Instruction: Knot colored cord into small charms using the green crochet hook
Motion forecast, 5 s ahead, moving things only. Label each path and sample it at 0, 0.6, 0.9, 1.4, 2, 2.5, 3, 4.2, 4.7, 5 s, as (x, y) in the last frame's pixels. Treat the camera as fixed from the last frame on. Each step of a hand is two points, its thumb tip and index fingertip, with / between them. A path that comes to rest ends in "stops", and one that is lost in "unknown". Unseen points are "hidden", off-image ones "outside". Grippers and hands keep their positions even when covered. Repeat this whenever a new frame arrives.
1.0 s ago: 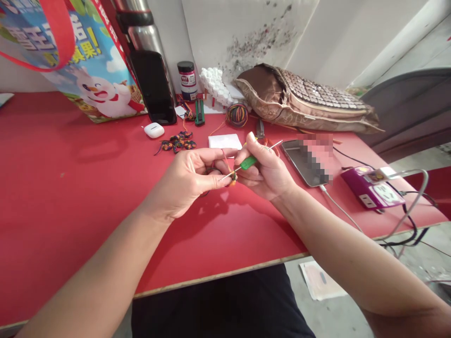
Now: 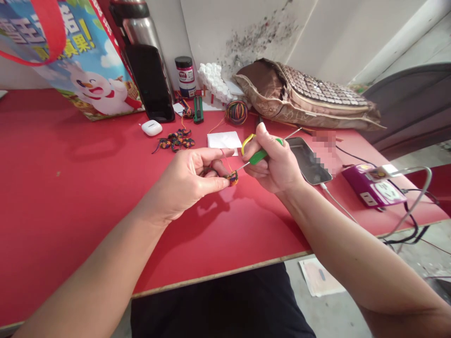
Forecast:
green-handled crochet hook: (265, 151) (267, 155) (265, 163) (250, 199) (241, 187) (262, 164) (262, 154) (258, 155) (256, 151) (255, 148)
multicolored cord charm: (232, 177) (228, 178) (225, 173) (216, 160) (212, 161) (218, 169) (220, 170) (226, 162) (227, 157) (226, 151)
left hand: (240, 182)/(241, 158) (235, 182)/(234, 159) (239, 177)/(227, 171) (224, 162)/(219, 147) (217, 159)/(214, 135) (214, 170)/(228, 150) (221, 170)/(229, 146) (231, 158)/(226, 132) (228, 156)/(225, 134) (226, 151)/(222, 131)
right hand: (263, 109)/(248, 158) (254, 123)/(243, 155) (250, 135)/(240, 173) (217, 179)/(206, 168) (219, 174)/(212, 170) (236, 153)/(239, 173) (242, 142)/(242, 161) (246, 142)/(239, 154) (244, 137)/(236, 148) (244, 136)/(237, 142)

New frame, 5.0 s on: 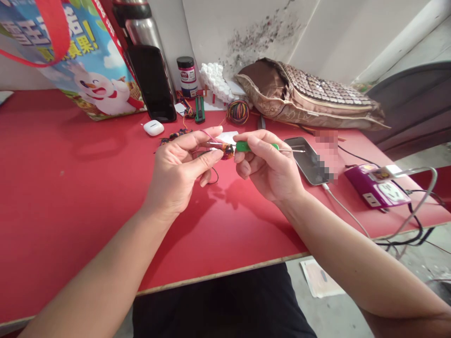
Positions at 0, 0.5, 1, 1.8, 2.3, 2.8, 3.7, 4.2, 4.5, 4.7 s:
green-handled crochet hook: (256, 147) (255, 148) (245, 166) (263, 147) (275, 144) (251, 147) (246, 154) (244, 154) (242, 149) (247, 152)
multicolored cord charm: (227, 151) (225, 151) (221, 153) (218, 152) (221, 161) (227, 150) (218, 148) (217, 147) (224, 150) (232, 156)
left hand: (227, 151)/(224, 131) (226, 149)/(221, 134) (227, 147)/(219, 137) (228, 152)/(219, 130) (231, 161)/(227, 136) (234, 152)/(222, 130) (227, 149)/(211, 124) (228, 148)/(213, 125) (232, 151)/(220, 129) (240, 155)/(229, 131)
right hand: (246, 136)/(239, 142) (246, 134)/(237, 141) (230, 163)/(216, 153) (254, 131)/(241, 138) (267, 125)/(257, 146) (247, 132)/(227, 136) (238, 150)/(225, 138) (237, 152)/(224, 134) (243, 131)/(224, 139) (251, 123)/(230, 144)

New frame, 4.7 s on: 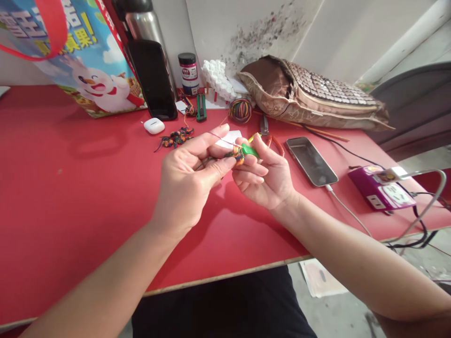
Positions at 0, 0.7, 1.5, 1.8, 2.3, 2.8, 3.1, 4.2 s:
green-handled crochet hook: (251, 152) (251, 155) (265, 156) (273, 151) (273, 153) (269, 171) (261, 182) (267, 175)
multicolored cord charm: (236, 156) (234, 161) (234, 167) (231, 164) (226, 161) (223, 160) (222, 160) (217, 155)
left hand: (245, 155)/(233, 130) (231, 157)/(238, 134) (237, 171)/(241, 136) (234, 165)/(237, 131) (233, 161)/(232, 136) (228, 160)/(225, 137) (233, 160)/(222, 136) (221, 155)/(226, 132)
right hand: (256, 121)/(233, 144) (246, 132)/(244, 147) (260, 117)/(250, 154) (267, 114)/(245, 135) (273, 111)/(242, 124) (264, 145)/(236, 170) (227, 179)/(221, 168) (239, 164)/(231, 169)

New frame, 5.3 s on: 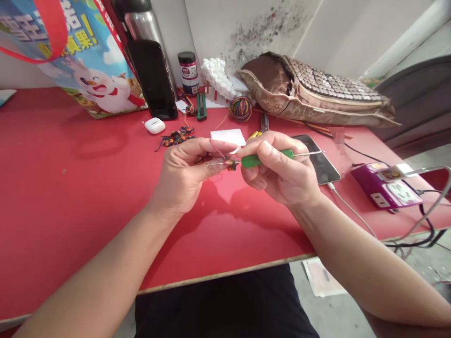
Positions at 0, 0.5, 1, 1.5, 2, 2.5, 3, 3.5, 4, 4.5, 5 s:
green-handled crochet hook: (267, 158) (260, 150) (259, 155) (256, 157) (256, 157) (256, 147) (259, 147) (257, 145) (256, 153) (257, 153) (278, 146)
multicolored cord charm: (230, 164) (228, 156) (228, 161) (227, 158) (227, 158) (227, 151) (230, 151) (228, 147) (228, 150) (224, 150) (222, 154)
left hand: (238, 158)/(229, 147) (235, 154)/(231, 135) (236, 154)/(226, 134) (235, 155)/(223, 136) (235, 155)/(224, 131) (227, 147)/(219, 122) (229, 150)/(209, 103) (230, 146)/(213, 108) (233, 147)/(204, 109) (224, 146)/(213, 120) (234, 153)/(218, 120)
right hand: (257, 138)/(240, 156) (252, 129)/(238, 148) (250, 140)/(236, 153) (243, 147)/(231, 154) (244, 141)/(230, 151) (252, 126)/(235, 141) (254, 135)/(237, 138) (253, 129)/(236, 136) (243, 143)/(230, 141) (251, 147)/(228, 134) (269, 122)/(247, 138)

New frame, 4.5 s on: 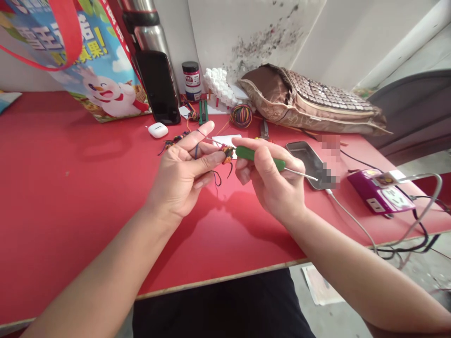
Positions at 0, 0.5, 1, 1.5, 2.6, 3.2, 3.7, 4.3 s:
green-handled crochet hook: (260, 159) (279, 152) (283, 150) (258, 151) (244, 164) (260, 161) (266, 157) (275, 155)
multicolored cord charm: (227, 155) (226, 158) (227, 165) (235, 156) (223, 155) (243, 176) (243, 177) (237, 180)
left hand: (227, 151)/(218, 127) (237, 158)/(222, 127) (237, 164)/(231, 133) (246, 157)/(227, 119) (230, 152)/(212, 119) (250, 179)/(246, 141) (247, 180)/(244, 145) (240, 183)/(239, 145)
right hand: (254, 152)/(233, 141) (271, 130)/(250, 144) (290, 117)/(258, 153) (259, 130)/(237, 141) (236, 164)/(223, 144) (258, 121)/(244, 166) (260, 125)/(250, 163) (266, 122)/(258, 160)

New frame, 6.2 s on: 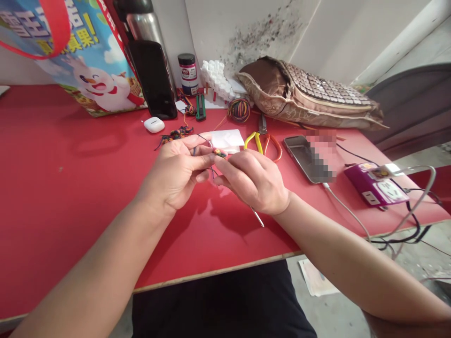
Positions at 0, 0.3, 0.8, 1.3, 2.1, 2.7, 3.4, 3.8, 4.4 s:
green-handled crochet hook: (243, 192) (243, 198) (252, 182) (265, 168) (264, 155) (256, 145) (252, 146) (252, 157) (254, 151)
multicolored cord charm: (219, 155) (216, 160) (218, 160) (219, 164) (230, 161) (227, 150) (229, 152) (228, 160) (224, 154)
left hand: (226, 158)/(219, 136) (220, 158)/(212, 122) (221, 159)/(211, 123) (221, 161)/(230, 131) (242, 156)/(233, 130) (226, 148)/(224, 129) (229, 146)/(223, 120) (236, 146)/(223, 122) (234, 146)/(216, 120)
right hand: (215, 180)/(211, 164) (215, 174)/(215, 167) (226, 170)/(222, 170) (239, 159)/(240, 175) (252, 144)/(240, 155) (245, 134)/(245, 144) (244, 133)/(246, 146) (244, 148)/(243, 157) (245, 144)/(246, 153)

